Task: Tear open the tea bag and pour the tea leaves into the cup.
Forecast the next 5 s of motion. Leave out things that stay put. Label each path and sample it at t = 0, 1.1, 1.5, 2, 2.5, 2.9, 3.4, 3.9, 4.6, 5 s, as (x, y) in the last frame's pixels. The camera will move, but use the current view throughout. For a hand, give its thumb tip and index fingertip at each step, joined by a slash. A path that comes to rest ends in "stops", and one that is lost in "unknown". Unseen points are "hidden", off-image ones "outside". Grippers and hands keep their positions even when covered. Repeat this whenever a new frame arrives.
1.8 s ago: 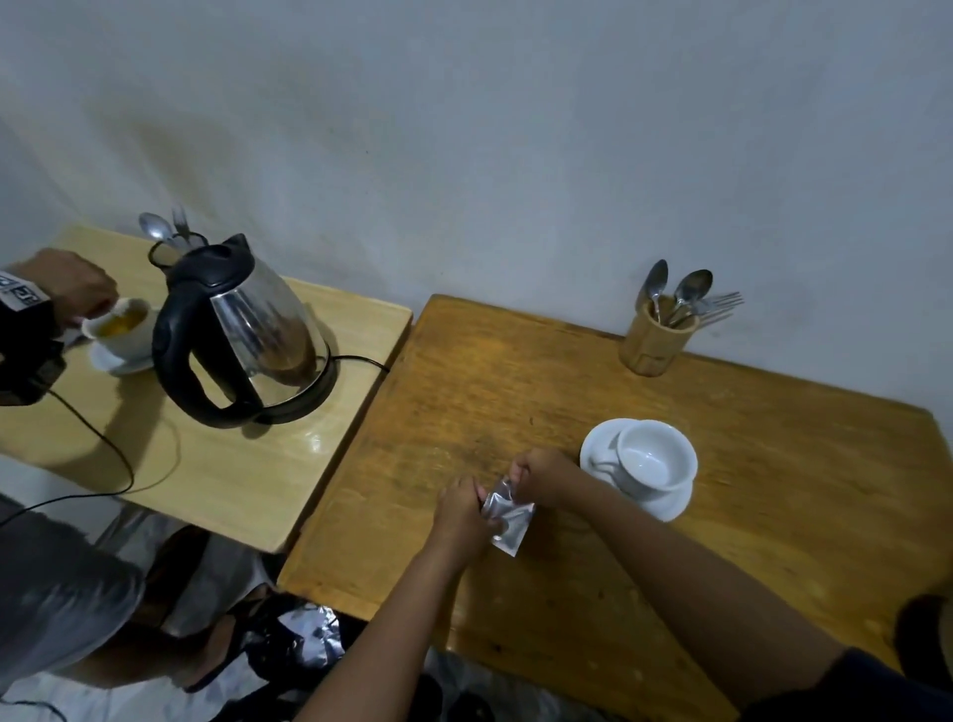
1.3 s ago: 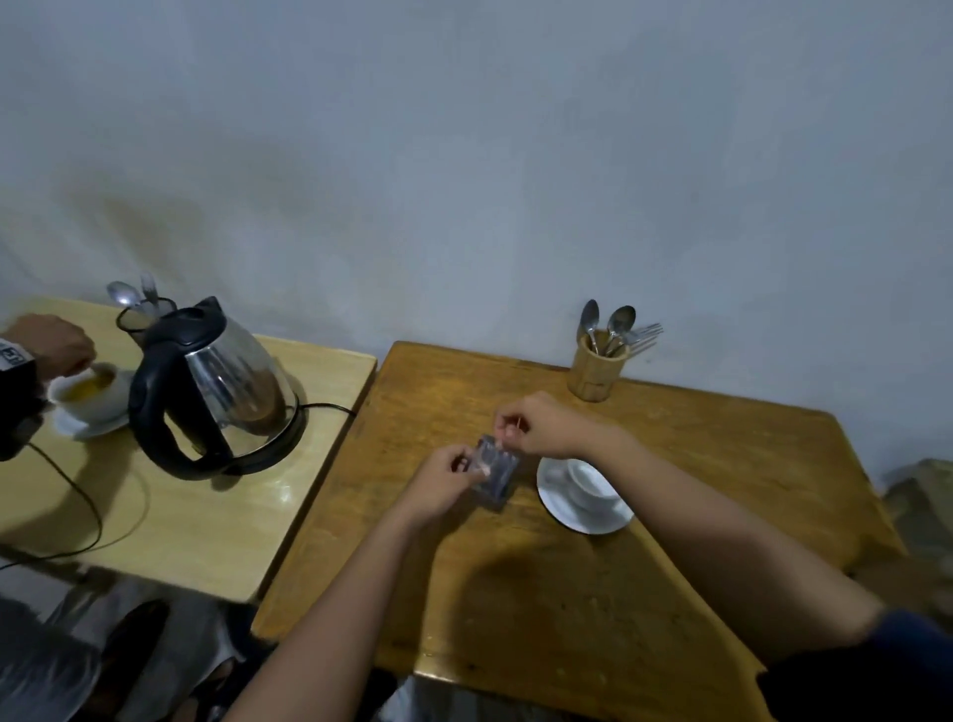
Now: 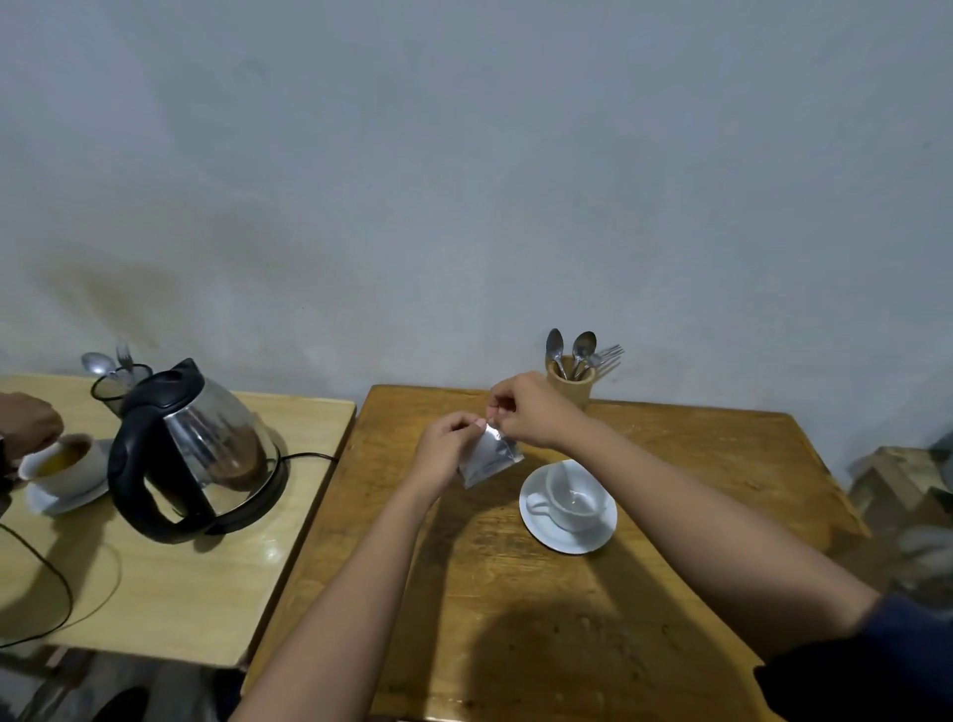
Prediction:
silver foil tea sachet: (490, 456) (466, 442) (459, 441) (442, 441) (379, 418) (384, 466) (511, 428) (621, 436) (594, 474) (589, 474)
narrow silver foil strip: hidden hidden hidden hidden (479, 488) (450, 577) stops
left hand: (484, 422)/(491, 430) (467, 412)/(468, 415) (458, 413)/(463, 416) (439, 408)/(444, 410) (364, 395)/(369, 393) (372, 446)/(375, 440) (503, 408)/(505, 402) (603, 440)/(597, 428) (578, 469)/(576, 472) (571, 471)/(570, 477)
right hand: (501, 419)/(494, 427) (481, 412)/(472, 417) (465, 412)/(473, 429) (468, 432)/(446, 428) (483, 467)/(477, 475) (472, 543)/(458, 552) (506, 462)/(514, 457) (638, 440)/(644, 436) (605, 449)/(596, 452) (601, 456)/(595, 457)

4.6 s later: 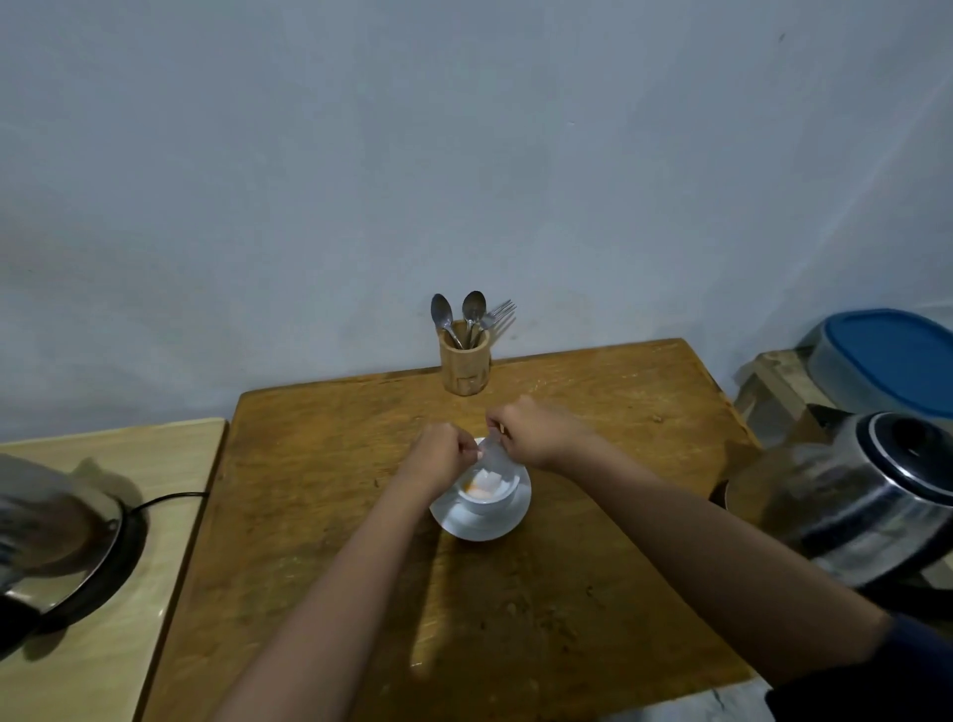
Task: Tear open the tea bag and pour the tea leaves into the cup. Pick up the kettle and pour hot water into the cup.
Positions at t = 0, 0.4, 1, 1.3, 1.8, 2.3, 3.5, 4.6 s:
silver foil tea sachet: (496, 456) (491, 458) (484, 457) (484, 459) (484, 456) (430, 453) (378, 604) (359, 589)
narrow silver foil strip: (353, 617) (353, 617) (353, 617) (353, 617) (353, 617) (353, 617) (343, 600) (345, 588)
left hand: (480, 452)/(479, 455) (473, 456)/(473, 462) (473, 451)/(478, 443) (474, 451)/(477, 440) (471, 446)/(476, 438) (411, 449)/(409, 435) (358, 613)/(352, 571) (444, 484)/(444, 483)
right hand: (502, 429)/(494, 433) (499, 438)/(493, 439) (497, 438)/(495, 445) (498, 442)/(495, 447) (499, 440)/(497, 446) (440, 445)/(434, 440) (394, 611)/(372, 574) outside

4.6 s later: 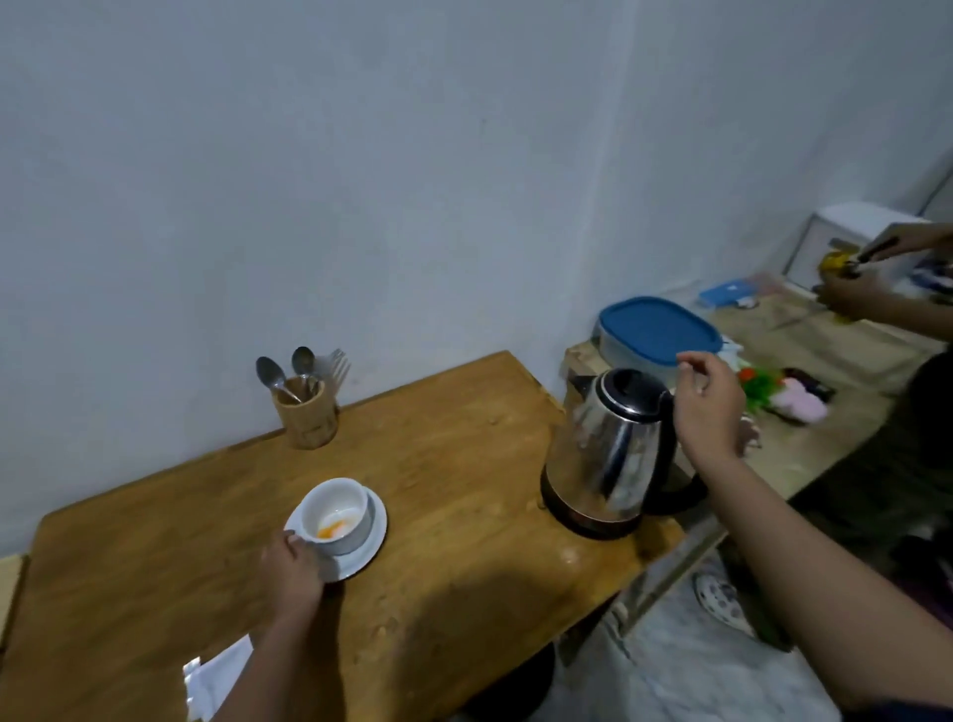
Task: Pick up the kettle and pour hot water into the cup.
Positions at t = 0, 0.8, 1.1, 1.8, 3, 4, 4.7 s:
steel electric kettle with black handle: (614, 451) (609, 450) (608, 449) (567, 406) (411, 447) (413, 450) (404, 454)
right hand: (685, 365)/(674, 362) (723, 428)/(694, 445) (721, 433)/(690, 453) (653, 339)/(640, 372) (375, 361)/(399, 379) (363, 371)/(390, 394) (354, 377)/(382, 399)

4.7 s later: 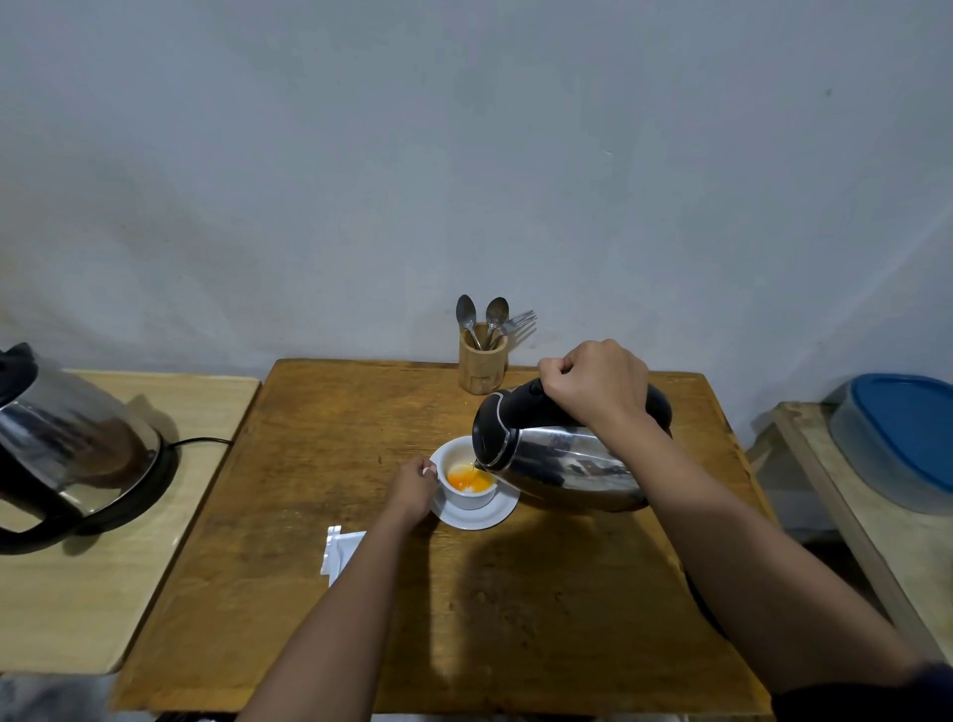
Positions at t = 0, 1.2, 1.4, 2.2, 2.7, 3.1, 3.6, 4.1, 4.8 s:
steel electric kettle with black handle: (564, 448) (562, 445) (570, 450) (575, 444) (577, 438) (582, 432) (578, 441) stops

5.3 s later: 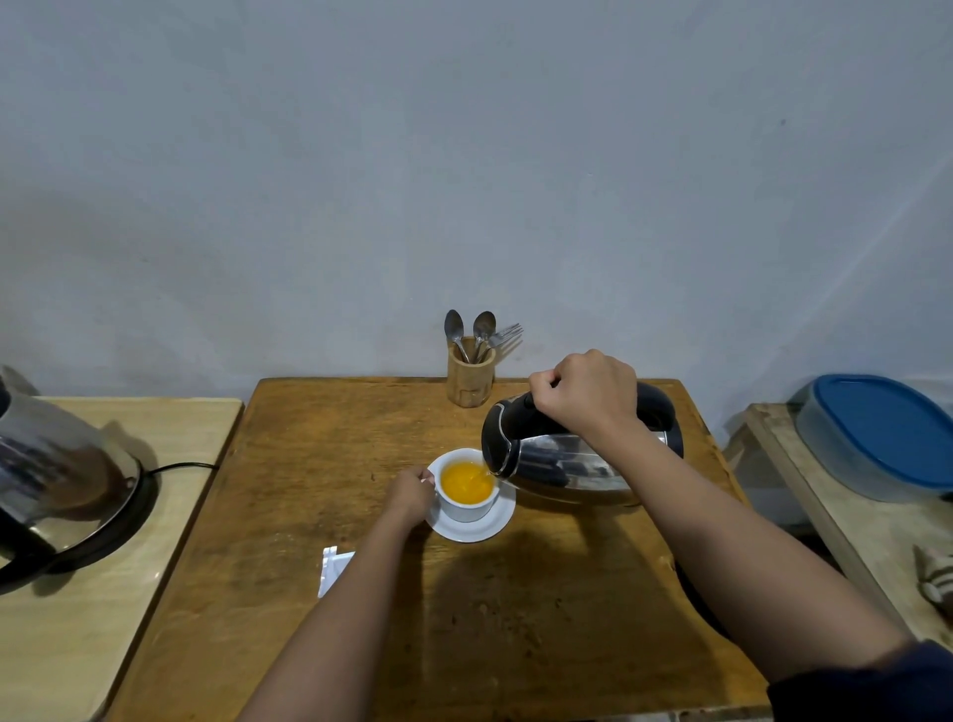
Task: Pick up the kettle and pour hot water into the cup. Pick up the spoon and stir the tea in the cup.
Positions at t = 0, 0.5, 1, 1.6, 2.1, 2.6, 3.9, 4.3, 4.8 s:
steel electric kettle with black handle: (575, 448) (572, 468) (643, 472) (796, 529) (799, 543) (805, 559) (786, 518) stops
right hand: (548, 369)/(570, 401) (587, 374)/(600, 409) (762, 412)/(735, 445) outside/(924, 566) outside/(948, 582) outside (524, 361)/(515, 369) (466, 348)/(465, 357) (467, 338)/(462, 346)

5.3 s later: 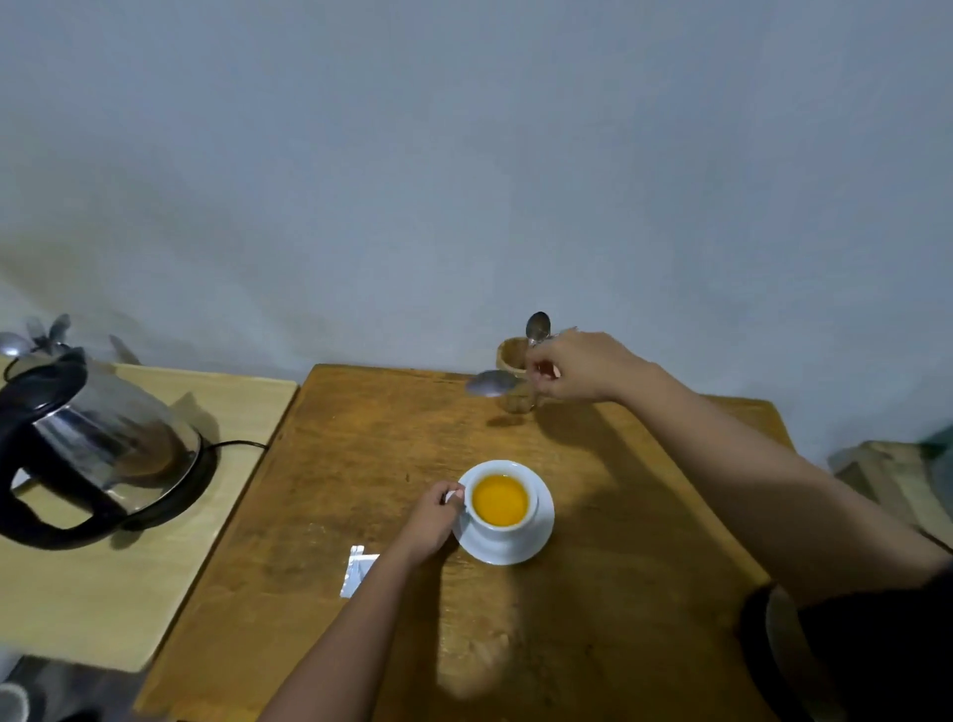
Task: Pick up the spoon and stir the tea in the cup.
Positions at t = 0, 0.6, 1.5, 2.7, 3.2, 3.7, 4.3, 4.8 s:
metal spoon: (502, 383) (500, 504) (504, 504) (487, 495) (505, 508) (505, 488) (495, 491) (488, 508)
right hand: (537, 380)/(543, 384) (522, 467)/(512, 477) (488, 460)/(490, 469) (495, 466)/(491, 475) (504, 471)/(501, 477) (510, 461)/(508, 468) (497, 468)/(495, 475) (494, 483)/(494, 494)

